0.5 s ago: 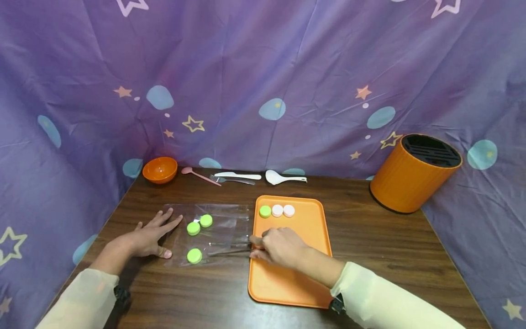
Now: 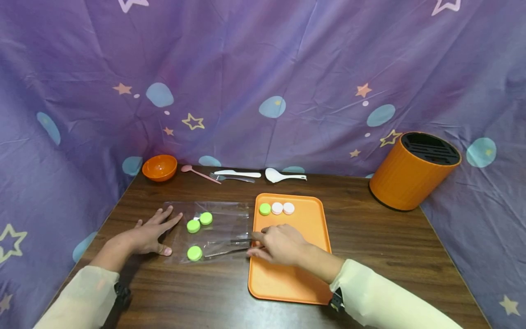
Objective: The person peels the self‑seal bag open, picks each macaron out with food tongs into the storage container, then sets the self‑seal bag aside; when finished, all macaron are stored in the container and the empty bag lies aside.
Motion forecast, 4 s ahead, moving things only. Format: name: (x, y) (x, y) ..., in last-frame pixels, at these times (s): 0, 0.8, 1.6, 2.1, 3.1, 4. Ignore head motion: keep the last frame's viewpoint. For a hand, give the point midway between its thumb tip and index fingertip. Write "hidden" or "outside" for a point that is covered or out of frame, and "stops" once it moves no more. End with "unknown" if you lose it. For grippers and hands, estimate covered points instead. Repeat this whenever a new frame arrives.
metal food tongs: (231, 246) (233, 245) (276, 227) (294, 228) (273, 235) (239, 226)
green macaron: (194, 252) (198, 248) (245, 221) (263, 219) stops
right hand: (262, 246) (258, 246) (298, 231) (314, 232) (291, 236) (260, 228)

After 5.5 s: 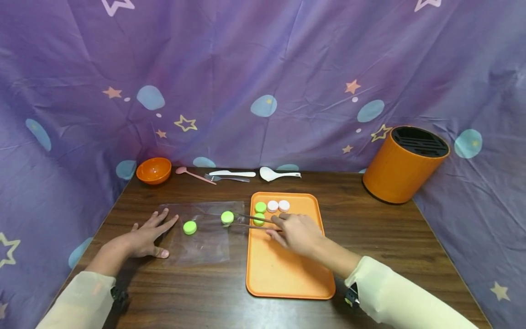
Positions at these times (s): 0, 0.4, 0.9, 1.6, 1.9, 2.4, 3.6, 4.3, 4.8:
metal food tongs: (257, 224) (277, 221) (299, 224) (300, 227) (299, 226) (274, 231) (247, 229) (226, 229) (222, 229)
green macaron: (227, 217) (247, 213) (270, 213) stops
right hand: (277, 226) (297, 224) (319, 229) (320, 234) (318, 230) (295, 234) (271, 232) (246, 231) (241, 231)

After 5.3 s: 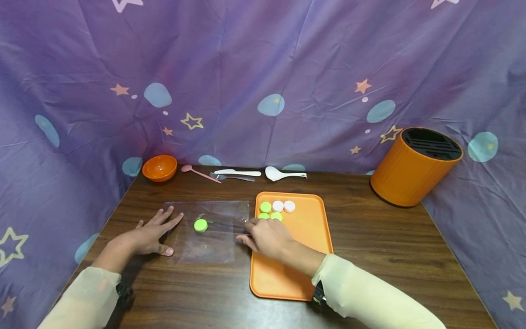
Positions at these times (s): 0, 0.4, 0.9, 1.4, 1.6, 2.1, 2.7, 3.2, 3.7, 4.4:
metal food tongs: (231, 228) (245, 226) (270, 223) (304, 222) (312, 224) (318, 226) (317, 229) (321, 228) (347, 217) (365, 224)
green macaron: (201, 225) (216, 221) (241, 216) (274, 212) (283, 213) (289, 215) stops
right hand: (252, 232) (269, 231) (292, 228) (323, 229) (332, 232) (337, 233) (336, 236) (339, 235) (363, 232) (381, 242)

